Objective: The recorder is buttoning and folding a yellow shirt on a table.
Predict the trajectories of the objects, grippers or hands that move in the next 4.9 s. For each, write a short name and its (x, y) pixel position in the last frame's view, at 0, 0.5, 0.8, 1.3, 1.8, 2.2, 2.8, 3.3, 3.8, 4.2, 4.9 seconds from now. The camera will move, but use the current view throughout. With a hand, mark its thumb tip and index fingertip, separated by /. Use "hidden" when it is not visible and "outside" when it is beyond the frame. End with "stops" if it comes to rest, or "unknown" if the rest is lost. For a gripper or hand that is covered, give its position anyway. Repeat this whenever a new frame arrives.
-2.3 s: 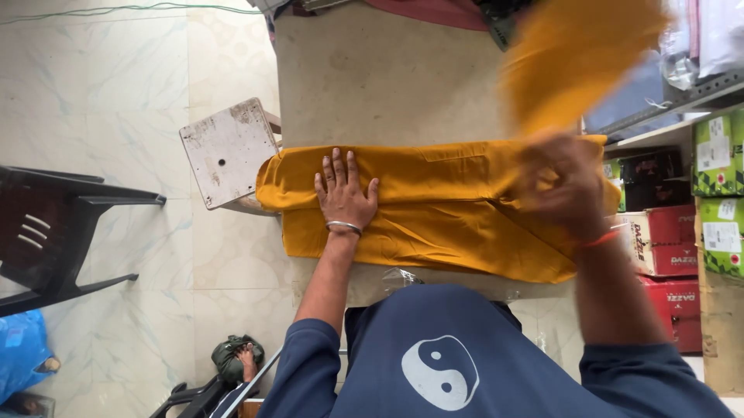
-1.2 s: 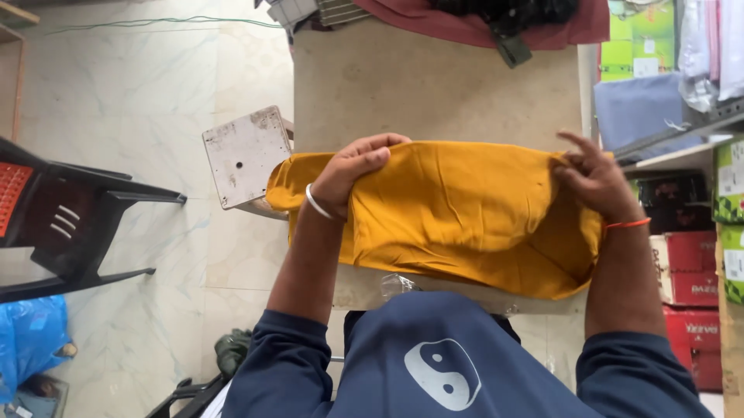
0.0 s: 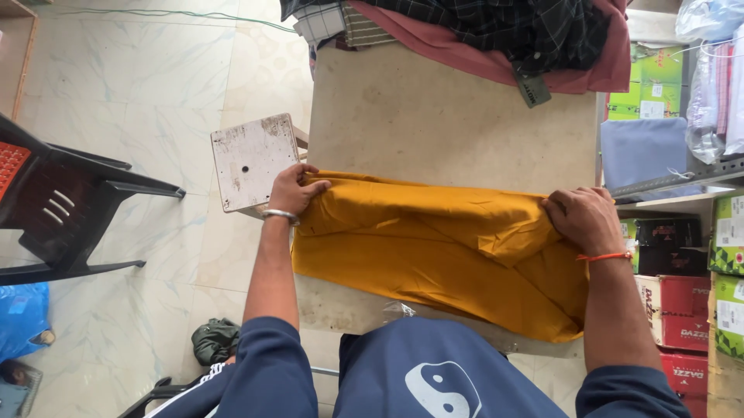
yellow shirt: (448, 250) (454, 234) (455, 229) (461, 228) (467, 194) (465, 184) (501, 173) stops
left hand: (326, 184)/(313, 177) (309, 171)/(262, 146) (356, 187)/(332, 161) (326, 175)/(291, 169) (306, 201)/(318, 205) (303, 176)/(288, 168) (401, 207)/(385, 173) (432, 212)/(430, 187) (558, 382)/(627, 362) outside/(623, 403) (376, 193)/(358, 160)
right hand: (542, 201)/(554, 203) (531, 206)/(553, 172) (508, 204)/(544, 174) (507, 200)/(541, 175) (503, 151)/(529, 117) (478, 320)/(488, 302) (465, 332)/(459, 314) (454, 322)/(441, 315) (457, 318)/(441, 317) (460, 324)/(444, 318) (461, 349)/(447, 342)

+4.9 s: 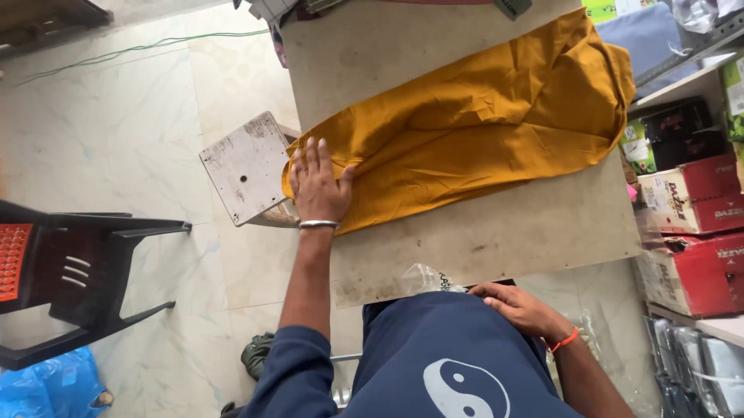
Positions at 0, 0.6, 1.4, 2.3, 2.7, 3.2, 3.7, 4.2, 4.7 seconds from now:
yellow shirt: (465, 128) (465, 128) (465, 128) (414, 146) (401, 140) (403, 147) (408, 145) (415, 148) (417, 151)
left hand: (359, 168)/(330, 140) (345, 197)/(311, 180) (345, 216)/(309, 208) (341, 228)/(310, 218) (312, 226)/(302, 216) (306, 240)/(303, 225) (288, 234)/(285, 217) (309, 259)/(271, 225) (364, 188)/(337, 176)
right hand: (485, 300)/(470, 298) (530, 267)/(513, 264) (532, 249)/(514, 253) (468, 128)/(461, 93) (472, 123)/(469, 100) (477, 123)/(463, 118) stops

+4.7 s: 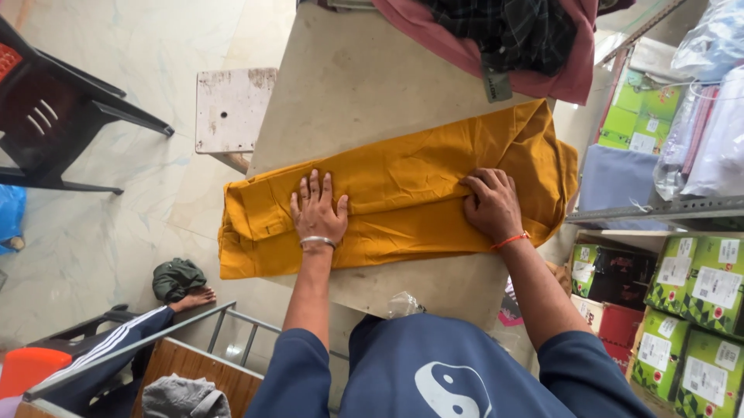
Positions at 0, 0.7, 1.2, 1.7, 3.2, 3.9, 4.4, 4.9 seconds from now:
left hand: (345, 197)/(327, 173) (317, 196)/(288, 176) (316, 197)/(285, 177) (315, 197)/(285, 177) (315, 198)/(285, 178) (329, 194)/(304, 171) stops
right hand: (472, 197)/(464, 185) (472, 194)/(464, 182) (472, 194)/(463, 183) (472, 194)/(462, 183) (471, 195)/(463, 183) (441, 183)/(439, 162) (417, 186)/(424, 153) (416, 186)/(423, 153)

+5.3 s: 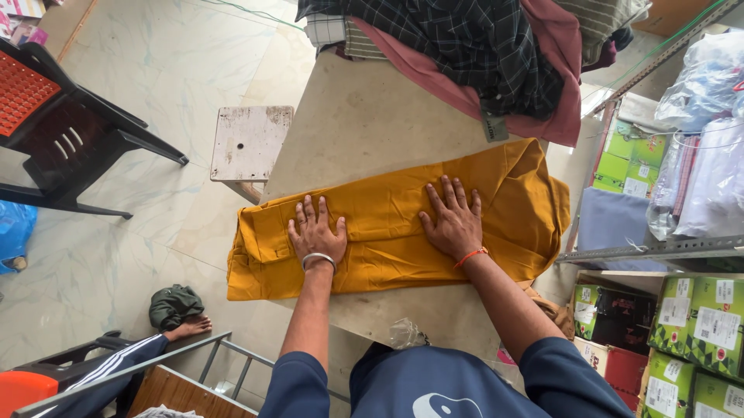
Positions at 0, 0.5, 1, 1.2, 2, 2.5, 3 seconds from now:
yellow shirt: (401, 229) (404, 228) (417, 227) stops
left hand: (341, 220)/(320, 197) (307, 219)/(282, 195) (301, 223)/(278, 198) (293, 217)/(267, 200) (291, 219)/(264, 200) (291, 215)/(263, 196) (290, 212)/(262, 194)
right hand: (422, 214)/(430, 183) (423, 215)/(432, 184) (447, 224)/(453, 188) (450, 218)/(461, 185) (460, 229)/(469, 196) (438, 343)/(433, 323) (436, 345)/(432, 334)

